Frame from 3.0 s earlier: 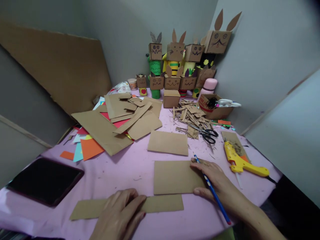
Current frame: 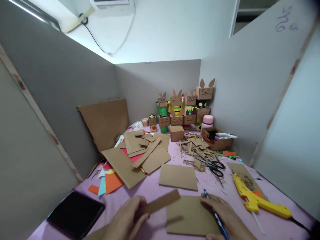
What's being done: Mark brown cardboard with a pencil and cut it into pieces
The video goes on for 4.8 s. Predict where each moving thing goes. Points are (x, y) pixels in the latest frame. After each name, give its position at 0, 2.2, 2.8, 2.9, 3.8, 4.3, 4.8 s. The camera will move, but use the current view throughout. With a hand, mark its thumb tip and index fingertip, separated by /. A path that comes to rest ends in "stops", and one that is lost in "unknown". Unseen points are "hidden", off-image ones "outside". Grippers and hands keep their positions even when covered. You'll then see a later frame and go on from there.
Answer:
long brown cardboard strip: (138, 213) (136, 158) stops
blue pencil: (217, 215) (203, 208) (203, 208) (203, 208) (203, 208) (209, 206) (236, 219)
plain brown cardboard rectangle: (191, 215) (179, 199) (179, 202) (179, 203) (186, 233) (184, 235) (184, 236)
pencil-marked brown cardboard rectangle: (178, 177) (173, 179) (178, 176) (177, 176) (178, 197) stops
left hand: (147, 204)/(146, 202) (162, 168)/(160, 164) (165, 189)/(163, 179) (164, 189)/(162, 180) (178, 225)/(170, 196) outside/(168, 206) unknown

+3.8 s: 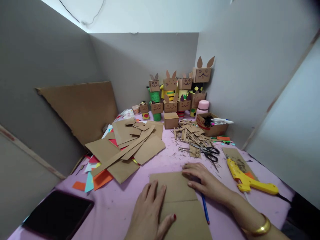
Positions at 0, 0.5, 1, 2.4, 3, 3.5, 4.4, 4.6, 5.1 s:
blue pencil: (204, 203) (204, 194) (235, 209) (190, 178) (189, 187) (188, 190) (189, 190) (190, 189) (213, 216)
left hand: (173, 215)/(164, 186) outside/(163, 197) unknown
right hand: (190, 181)/(182, 173) (210, 181)/(205, 185) (220, 193)/(216, 193) (186, 174)/(181, 176) (185, 209)/(182, 184) (187, 218)/(181, 187) (187, 221)/(181, 187) (187, 222)/(181, 187) outside/(195, 204)

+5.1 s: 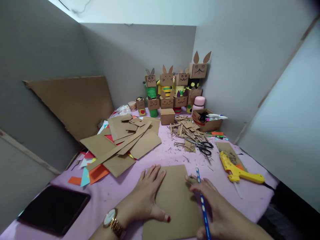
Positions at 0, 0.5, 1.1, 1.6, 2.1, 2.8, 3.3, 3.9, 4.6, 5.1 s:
blue pencil: (203, 203) (216, 210) (189, 176) (192, 174) (193, 174) (190, 175) (190, 175) (194, 177) (198, 179) (198, 183)
pencil-marked brown cardboard rectangle: (171, 178) (170, 180) (167, 182) (169, 184) stops
left hand: (170, 223)/(164, 172) (170, 226)/(164, 173) (171, 224)/(165, 173) (167, 223)/(166, 176) (165, 222)/(167, 176) (162, 224)/(167, 177) (165, 224)/(166, 177) (165, 224)/(166, 177) (165, 226)/(166, 177) (166, 227)/(165, 176)
right hand: (194, 239)/(188, 194) (200, 208)/(195, 195) (171, 162)/(171, 171) (171, 165)/(173, 174) (172, 162)/(172, 174) (168, 164)/(172, 176) (169, 165)/(173, 178) (171, 169)/(175, 181) (172, 176)/(180, 188) (173, 182)/(181, 192)

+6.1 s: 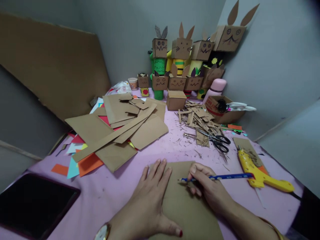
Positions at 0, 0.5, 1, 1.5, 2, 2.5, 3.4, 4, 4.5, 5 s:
blue pencil: (216, 178) (220, 181) (227, 172) (215, 164) (215, 159) (212, 157) (205, 163) (210, 171) (226, 163) (224, 156)
plain brown cardboard rectangle: (187, 220) (187, 220) (187, 220) (187, 220) (187, 220) (187, 220) (187, 220) (183, 216) (179, 206) (182, 193)
pencil-marked brown cardboard rectangle: (176, 179) (177, 179) (176, 180) (176, 180) (176, 180) (176, 180) (176, 180) (178, 183) (182, 166) (183, 151)
left hand: outside/(170, 168) (183, 239)/(168, 166) (155, 171)/(156, 156) (140, 162)/(143, 156) (140, 157)/(140, 153) (142, 159)/(141, 155) (150, 168)/(150, 160) outside/(162, 181) (165, 230)/(151, 174) (158, 189)/(157, 184)
right hand: (189, 166)/(188, 179) (191, 160)/(192, 169) (212, 148)/(204, 147) (203, 148)/(201, 149) (204, 147)/(202, 147) (200, 148)/(198, 147) (191, 155)/(192, 154) (195, 176)/(194, 159) (205, 151)/(204, 148) (211, 141)/(208, 140)

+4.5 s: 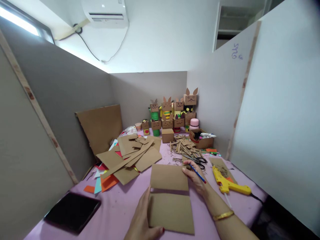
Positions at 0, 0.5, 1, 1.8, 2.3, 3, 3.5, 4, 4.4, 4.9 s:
blue pencil: (197, 173) (200, 171) (206, 163) (192, 160) (202, 141) hidden hidden hidden hidden hidden
plain brown cardboard rectangle: (170, 213) (171, 199) (165, 170) (169, 177) (168, 177) stops
pencil-marked brown cardboard rectangle: (170, 178) (172, 169) (178, 153) (166, 163) (164, 163) (163, 164) (162, 163) (162, 166) stops
white-handled scissors: (206, 136) (206, 136) (206, 136) (206, 136) (206, 136) (206, 136) (206, 136) (206, 136) (204, 133) (210, 127)
left hand: (159, 228)/(150, 186) (154, 194)/(154, 191) (153, 173)/(152, 169) (156, 166)/(156, 165) unknown
right hand: (183, 166)/(183, 164) (189, 160)/(188, 160) (195, 151)/(193, 151) (179, 151)/(181, 157) (193, 134)/(191, 136) (198, 135)/(198, 136) (172, 157)/(171, 159) (192, 141)/(192, 142) (204, 133)/(205, 132) (216, 127)/(215, 126)

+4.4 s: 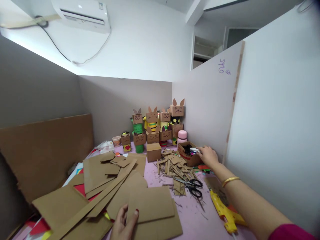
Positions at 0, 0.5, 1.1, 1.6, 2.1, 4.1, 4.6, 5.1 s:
plain brown cardboard rectangle: (156, 226) (157, 226) (154, 234) (163, 214) stops
pencil-marked brown cardboard rectangle: (151, 205) (152, 204) (149, 208) (147, 205) (146, 201) (163, 190) (154, 192) (155, 197)
white-handled scissors: (197, 149) (204, 143) (171, 183) (170, 197) (170, 195) (188, 168) (185, 178) (187, 181)
left hand: (141, 207)/(133, 205) (141, 209)/(133, 204) (135, 215)/(131, 207) (132, 210)/(128, 205) (146, 220)/(135, 199) unknown
right hand: (197, 149)/(197, 147) (211, 143)/(209, 141) (182, 188)/(177, 186) (175, 216)/(172, 195) (178, 204)/(173, 193) (179, 179)/(179, 166) (175, 186)/(174, 177) (174, 187)/(177, 177)

